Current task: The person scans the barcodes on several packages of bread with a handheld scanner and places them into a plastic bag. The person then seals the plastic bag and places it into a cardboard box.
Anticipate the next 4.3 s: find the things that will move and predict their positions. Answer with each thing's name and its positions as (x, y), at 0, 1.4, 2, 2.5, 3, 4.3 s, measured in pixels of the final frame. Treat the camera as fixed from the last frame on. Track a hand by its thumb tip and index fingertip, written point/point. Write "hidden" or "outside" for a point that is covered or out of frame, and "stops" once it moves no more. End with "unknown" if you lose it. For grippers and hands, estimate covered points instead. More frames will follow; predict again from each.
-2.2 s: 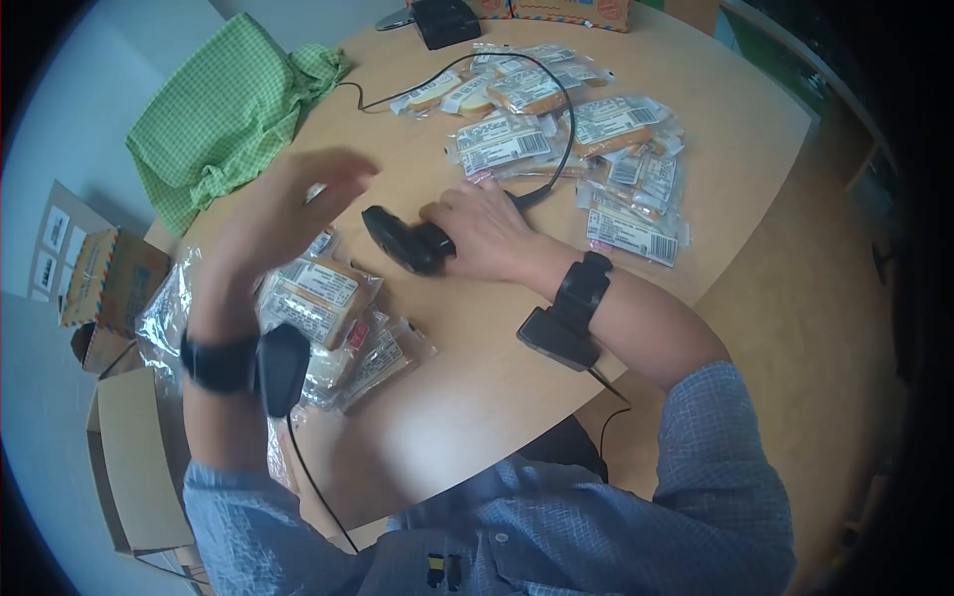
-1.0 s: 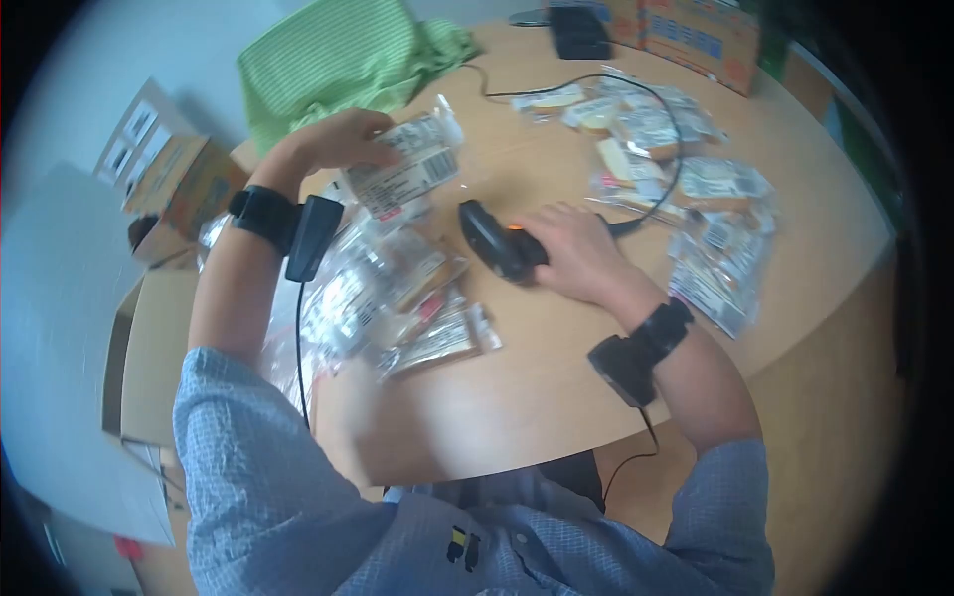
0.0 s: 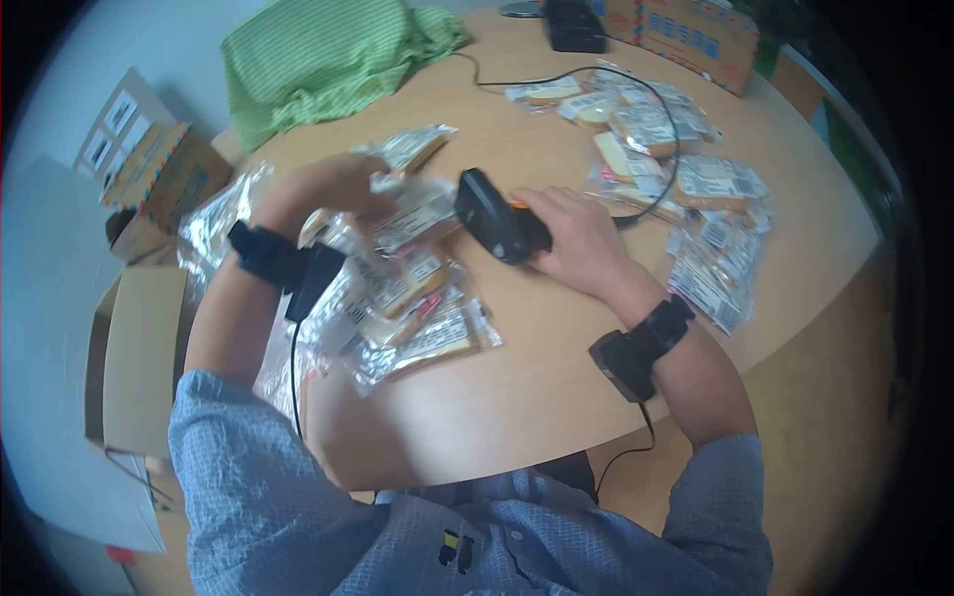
black handheld barcode scanner: (496, 219) (508, 228) (503, 219) (503, 222) (512, 239) (492, 231)
clear packet of sliced bread: (654, 128) (447, 127) (410, 169) (422, 185) hidden hidden
clear packet of sliced bread: (628, 158) (628, 158) (628, 158) (628, 158) (634, 158) (421, 137)
left hand: (388, 207)/(384, 172) (429, 141)/(428, 114) (386, 183)/(388, 150) (428, 163)/(429, 113) (609, 181)/(601, 130) (367, 110)/(378, 109)
right hand: (531, 246)/(521, 198) (543, 252)/(531, 212) (539, 247)/(529, 207) (536, 250)/(530, 208) (541, 264)/(534, 231) (516, 266)/(506, 208)

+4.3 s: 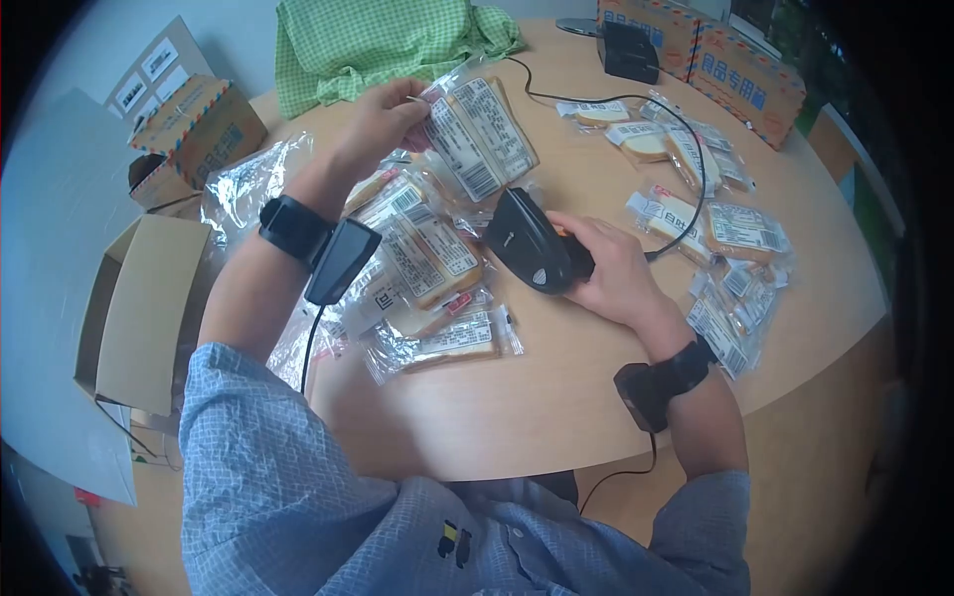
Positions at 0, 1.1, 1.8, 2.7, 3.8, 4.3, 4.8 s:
black handheld barcode scanner: (534, 243) (568, 208) (554, 223) (564, 239) (607, 174) (592, 186) (573, 187)
clear packet of sliced bread: (480, 137) (466, 186) (595, 260) stops
clear packet of sliced bread: (671, 222) (671, 222) (671, 222) (662, 181) (489, 139) (515, 273) hidden
left hand: (430, 100)/(440, 101) (410, 197)/(402, 166) (653, 158)/(655, 149) (644, 149)/(639, 148) (471, 108)/(477, 112) (462, 326)/(497, 296) (733, 305)/(745, 286)
right hand: (551, 281)/(551, 223) (583, 243)/(594, 193) (578, 254)/(582, 209) (581, 261)/(588, 230) (611, 213)/(629, 178) (602, 220)/(617, 186) (635, 274)/(645, 248)

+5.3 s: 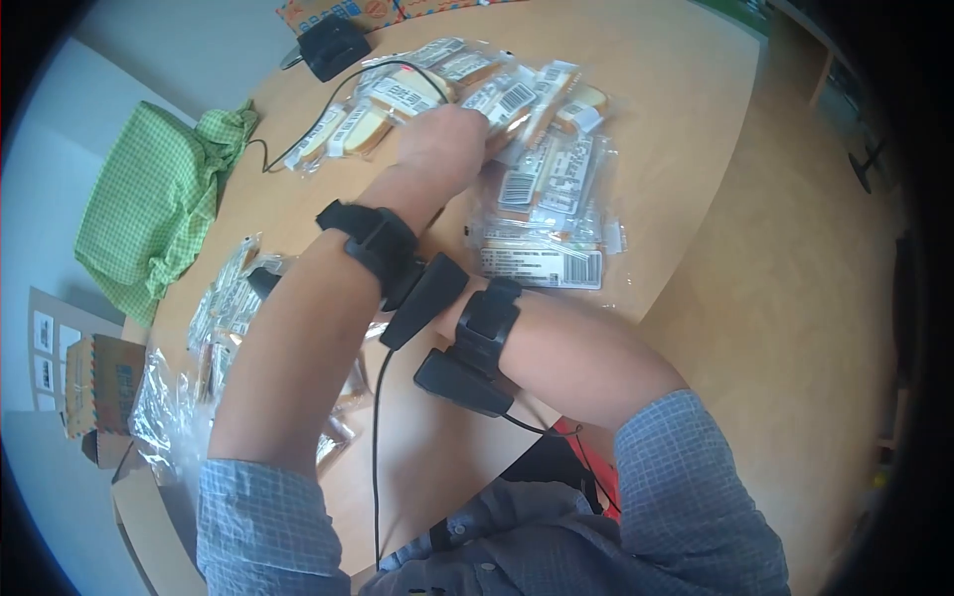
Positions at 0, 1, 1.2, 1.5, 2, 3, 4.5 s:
black handheld barcode scanner: (265, 282) (324, 296) (302, 291) (276, 324) (277, 317) (296, 312) (300, 313)
clear packet of sliced bread: (504, 104) (238, 181) (177, 216) (182, 329) (185, 318) hidden hidden
clear packet of sliced bread: (315, 139) (315, 139) (315, 139) (315, 139) (315, 139) (319, 134) (284, 147)
left hand: (479, 149)/(467, 139) (264, 27)/outside (130, 270)/(133, 237) (171, 362)/(166, 337) (157, 349)/(151, 321) (281, 175)/(279, 154) (227, 151)/(231, 154)
right hand: (347, 295)/(332, 265) (338, 310)/(313, 282) (343, 298)/(314, 266) (310, 338)/(277, 302) (317, 329)/(282, 297) (338, 319)/(313, 288) (346, 315)/(314, 285)

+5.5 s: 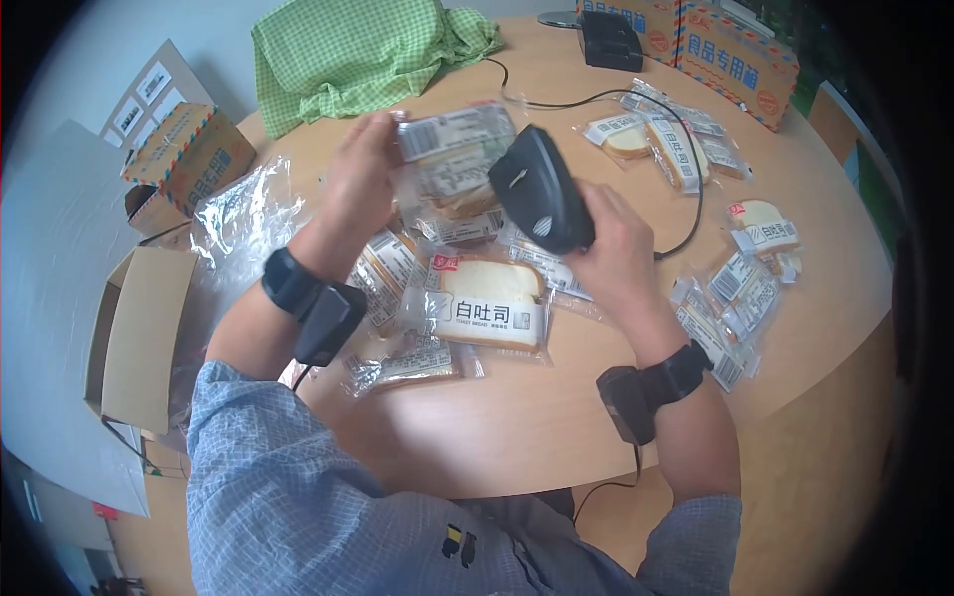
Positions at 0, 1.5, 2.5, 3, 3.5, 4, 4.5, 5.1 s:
black handheld barcode scanner: (540, 191) (523, 237) (494, 243) (548, 189) (534, 234) (532, 253) (521, 224) (549, 197)
clear packet of sliced bread: (619, 136) (571, 113) (453, 152) (417, 237) (432, 249) stops
clear packet of sliced bread: (674, 152) (674, 152) (674, 152) (674, 152) (674, 152) (692, 167) (517, 114) (443, 135)
left hand: (389, 114)/(411, 116) (571, 103)/(558, 113) (405, 131)/(447, 161) (380, 281)/(402, 208) (645, 173)/(661, 143) (662, 162)/(673, 148) (492, 85)/(503, 87) (413, 101)/(434, 99)
right hand: (557, 236)/(568, 193) (556, 271)/(555, 232) (524, 276)/(521, 226) (566, 231)/(577, 184) (554, 259)/(556, 221) (553, 263)/(563, 240) (555, 257)/(554, 213) (566, 237)/(573, 194)

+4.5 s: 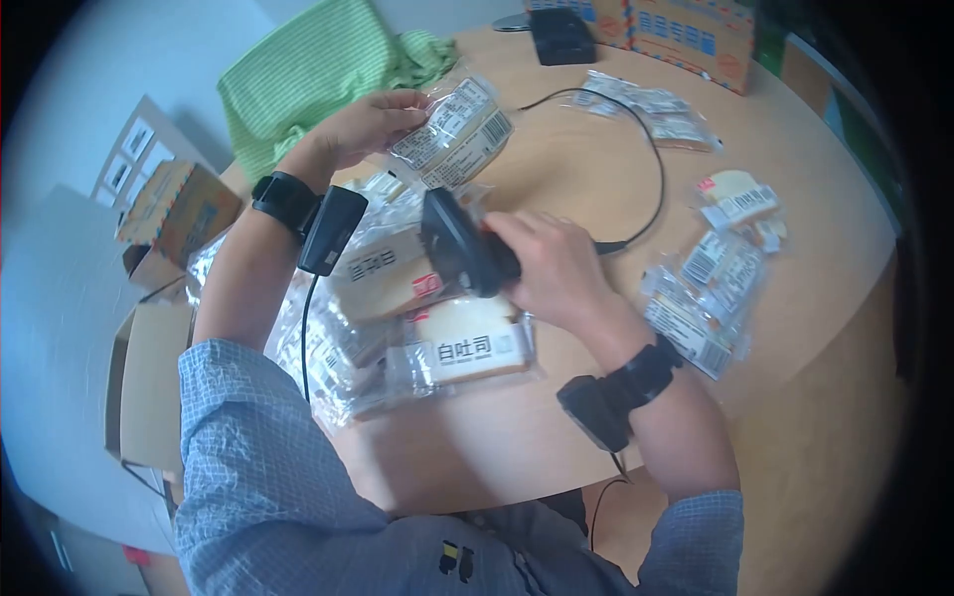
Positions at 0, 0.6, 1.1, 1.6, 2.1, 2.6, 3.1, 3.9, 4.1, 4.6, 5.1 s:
black handheld barcode scanner: (465, 244) (490, 212) (478, 231) (457, 208) (460, 210) (464, 212) (482, 257) (480, 231) (499, 205) (503, 203) (484, 197)
clear packet of sliced bread: (452, 134) (378, 173) hidden hidden hidden hidden hidden hidden hidden hidden hidden
clear packet of sliced bread: (736, 200) (736, 200) (736, 200) (736, 200) (736, 200) (756, 182) (693, 92) (406, 167) (386, 159) (450, 165) (519, 177)
clear packet of sliced bread: (721, 267) (721, 267) (721, 267) (721, 267) (759, 242) stops
left hand: (422, 112)/(437, 110) (345, 145)/(367, 139) (349, 192)/(361, 170) (671, 312)/(740, 281) (713, 262)/(727, 231) (754, 224)/(766, 182) (653, 36)/(654, 49) (330, 178)/(349, 168) (320, 177)/(339, 165) (430, 229)/(447, 200) (728, 269)/(767, 242)
right hand: (505, 270)/(494, 227) (514, 249)/(511, 205) (503, 268)/(500, 221) (532, 319)/(528, 280) (493, 277)/(487, 245) (505, 241)/(498, 220) (502, 274)/(501, 248) (507, 267)/(501, 220) (521, 245)/(520, 201) (532, 239)/(534, 201) (528, 236)/(537, 197)

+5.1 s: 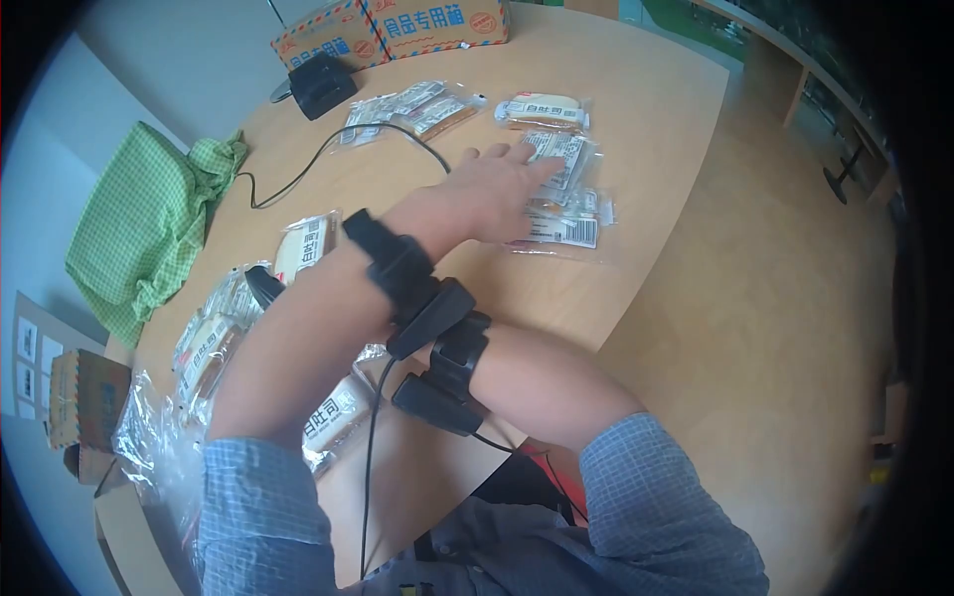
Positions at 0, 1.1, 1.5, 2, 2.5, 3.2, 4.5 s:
black handheld barcode scanner: (265, 286) (280, 294) (285, 297) (276, 308) (286, 255) (282, 297) (299, 270)
clear packet of sliced bread: (555, 164) (327, 97) (187, 265) (215, 246) (261, 272) hidden hidden
clear packet of sliced bread: hidden (544, 184) (544, 184) (544, 184) (544, 184) (547, 181) (195, 246)
left hand: (520, 214)/(552, 162) (329, 130)/(324, 117) (195, 292)/(199, 281) (214, 284)/(216, 275) (242, 277)/(240, 271) (512, 185)/(492, 172) (193, 270)/(182, 252)
right hand: (319, 297)/(308, 261) (308, 327)/(303, 301) (312, 317)/(297, 284) (308, 326)/(286, 292) (318, 279)/(299, 240) (312, 330)/(305, 272) (334, 290)/(315, 253)

